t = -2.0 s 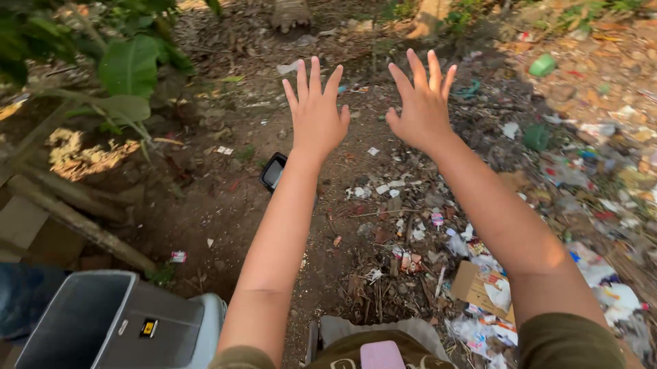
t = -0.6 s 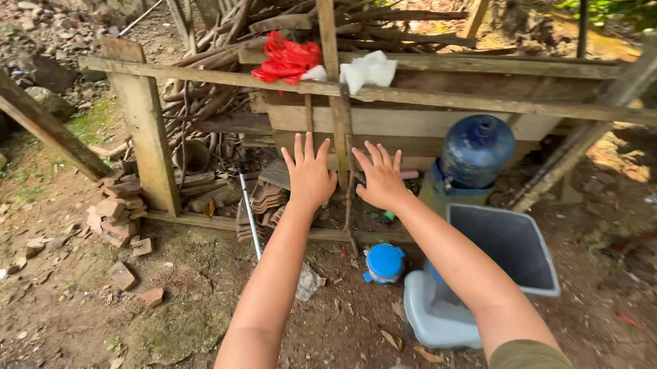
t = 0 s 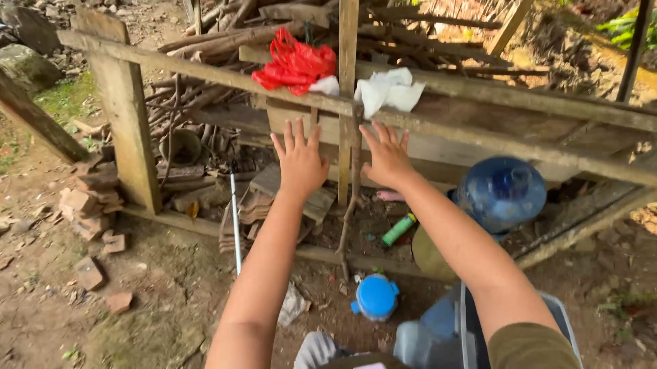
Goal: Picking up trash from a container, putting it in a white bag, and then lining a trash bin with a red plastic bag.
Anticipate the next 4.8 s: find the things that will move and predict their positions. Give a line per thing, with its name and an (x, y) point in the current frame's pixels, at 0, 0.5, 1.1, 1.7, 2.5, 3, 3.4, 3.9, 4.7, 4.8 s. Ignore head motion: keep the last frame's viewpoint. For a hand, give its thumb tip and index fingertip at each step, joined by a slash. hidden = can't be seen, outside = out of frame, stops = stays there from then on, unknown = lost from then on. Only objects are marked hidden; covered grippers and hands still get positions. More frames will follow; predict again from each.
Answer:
red plastic bag: (298, 62) (298, 62) (318, 61) (327, 62) (336, 64) (354, 83) (393, 117) (447, 124) (458, 138) (455, 141)
left hand: (324, 159)/(316, 124) (325, 105)/(317, 72) (313, 77)/(303, 43) (319, 83)/(307, 45) (313, 63)/(320, 28) (318, 81)/(323, 64) (346, 110)/(354, 93) (364, 90)/(369, 83) (383, 98)/(400, 70) (387, 109)/(404, 72)
right hand: (365, 168)/(362, 126) (353, 122)/(353, 85) (328, 81)/(334, 50) (349, 54)/(354, 48) (356, 53)/(356, 45) (385, 73)/(386, 69) (434, 113)/(434, 114) (519, 157)/(513, 157) (538, 155)/(537, 162) (520, 167)/(521, 161)

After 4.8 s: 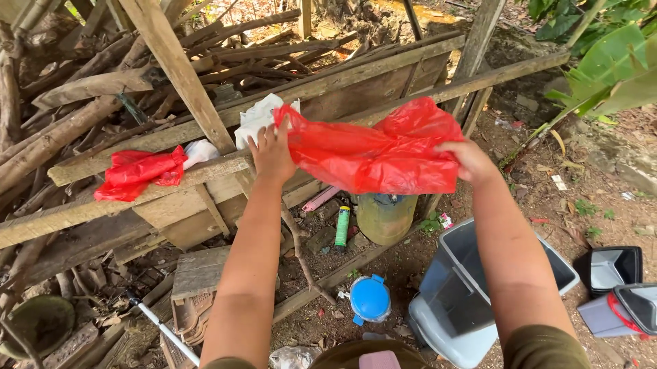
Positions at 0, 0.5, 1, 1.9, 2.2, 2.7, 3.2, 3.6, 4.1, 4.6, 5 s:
red plastic bag: (374, 153) (390, 171) (388, 180) (425, 215) (434, 176) (466, 174) (538, 194) (630, 218) outside (604, 286) (571, 284)
left hand: (289, 159)/(284, 116) (373, 175)/(348, 103) (429, 174)/(415, 125) (450, 130)/(441, 136) (434, 103)/(427, 111) (420, 100)/(427, 115) (478, 116)/(485, 128) (573, 163)/(536, 160) (591, 179)/(547, 166) (596, 221)/(573, 204) (599, 254)/(596, 240)
right hand: (438, 145)/(432, 138) (419, 153)/(401, 143) (412, 146)/(417, 124) (412, 179)/(419, 168) (435, 188)/(444, 185) (494, 207)/(507, 201) (599, 238)/(596, 226) outside outside outside/(656, 245) (601, 270)/(605, 243)

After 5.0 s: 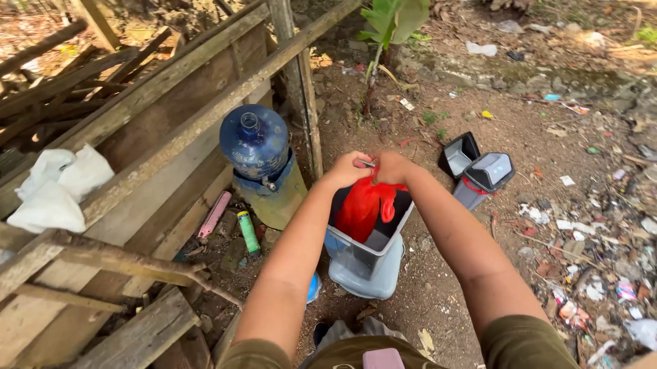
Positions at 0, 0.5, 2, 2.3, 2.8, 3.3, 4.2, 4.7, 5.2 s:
red plastic bag: (364, 205) (363, 205) (370, 204) (363, 192) (362, 202) (361, 205) (371, 215) (364, 216) (363, 218)
large gray trash bin: (366, 220) (366, 220) (366, 220) (366, 220) (353, 225) (361, 240) (371, 249) (367, 247) (368, 232)
left hand: (372, 172)/(370, 160) (365, 185)/(362, 178) (339, 170)/(337, 169) (313, 176)/(310, 173) (353, 158)/(357, 155) (335, 171)/(341, 170) (351, 193)/(341, 176) (342, 204)/(331, 188) (336, 202)/(325, 179)
right hand: (374, 184)/(372, 160) (366, 183)/(369, 168) (356, 171)/(355, 169) (365, 159)/(365, 159) (338, 170)/(337, 166) (351, 167)/(353, 166) (363, 169)/(357, 168) (362, 175)/(359, 177) (344, 187)/(342, 177)

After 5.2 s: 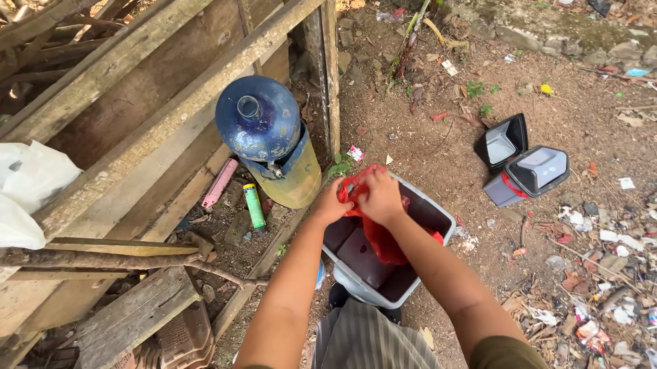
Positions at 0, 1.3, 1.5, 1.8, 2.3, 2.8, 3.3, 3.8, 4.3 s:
red plastic bag: (382, 231) (368, 215) (365, 214) (346, 214) (341, 202) (342, 182) stops
large gray trash bin: (386, 244) (375, 235) (373, 233) (365, 230) (357, 220) (362, 195) stops
left hand: (353, 205)/(344, 175) (307, 214)/(294, 203) (302, 215)/(293, 206) (298, 208)/(296, 198) (295, 200)/(285, 194) (309, 188)/(282, 195) (285, 195)/(285, 188) (286, 188)/(280, 192) (285, 198)/(285, 194)
right hand: (363, 194)/(363, 180) (325, 226)/(317, 218) (323, 228)/(313, 214) (336, 196)/(344, 181) (361, 174)/(368, 150) (332, 147)/(338, 146) (351, 140)/(348, 142) (351, 131)/(354, 130) (350, 132)/(341, 134)

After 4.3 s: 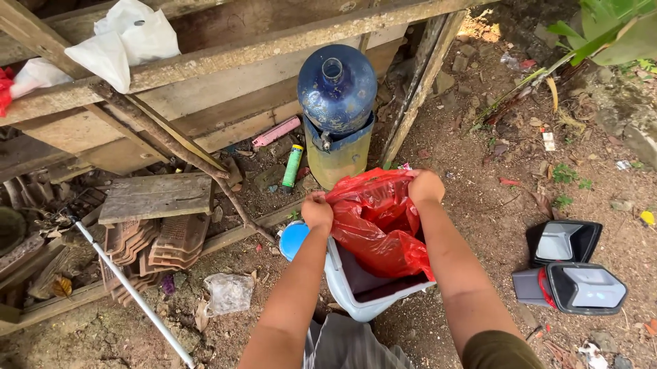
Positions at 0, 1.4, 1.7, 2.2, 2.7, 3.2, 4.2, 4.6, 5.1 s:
red plastic bag: (378, 220) (397, 224) (400, 224) (361, 215) (354, 216) (361, 233) (387, 245) (384, 253) (381, 253)
left hand: (320, 197)/(322, 193) (350, 208)/(333, 188) (383, 201)/(382, 183) (393, 252)/(405, 228) (383, 257)/(396, 243) (377, 290)/(401, 270) (401, 315)/(411, 274) (385, 291)/(391, 272) (339, 291)/(343, 289)
right hand: (415, 176)/(405, 173) (432, 213)/(438, 180) (439, 221)/(442, 209) (420, 235)/(423, 237) (411, 242)/(418, 259) (425, 277)/(422, 271) (451, 284)/(456, 276) (444, 273)/(447, 263) (375, 283)/(375, 282)

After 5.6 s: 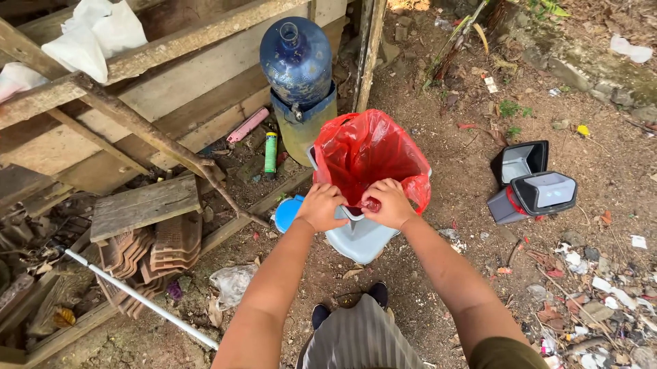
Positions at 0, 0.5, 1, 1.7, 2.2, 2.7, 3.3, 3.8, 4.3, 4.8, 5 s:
left hand: (346, 221)/(344, 206) (343, 210)/(340, 206) (348, 213)/(341, 208) (379, 213)/(369, 189) (373, 237)/(369, 208) (353, 224)/(352, 204) (350, 219)/(354, 195) (336, 199)/(331, 201) (322, 202)/(324, 203) (328, 199)/(329, 201) (327, 198)/(328, 199)
right hand: (363, 214)/(364, 200) (362, 221)/(363, 218) (363, 226)/(363, 222) (404, 194)/(400, 193) (415, 185)/(434, 184) (428, 176)/(430, 180) (422, 165)/(421, 170) (422, 164)/(420, 172) (421, 160)/(421, 166) stops

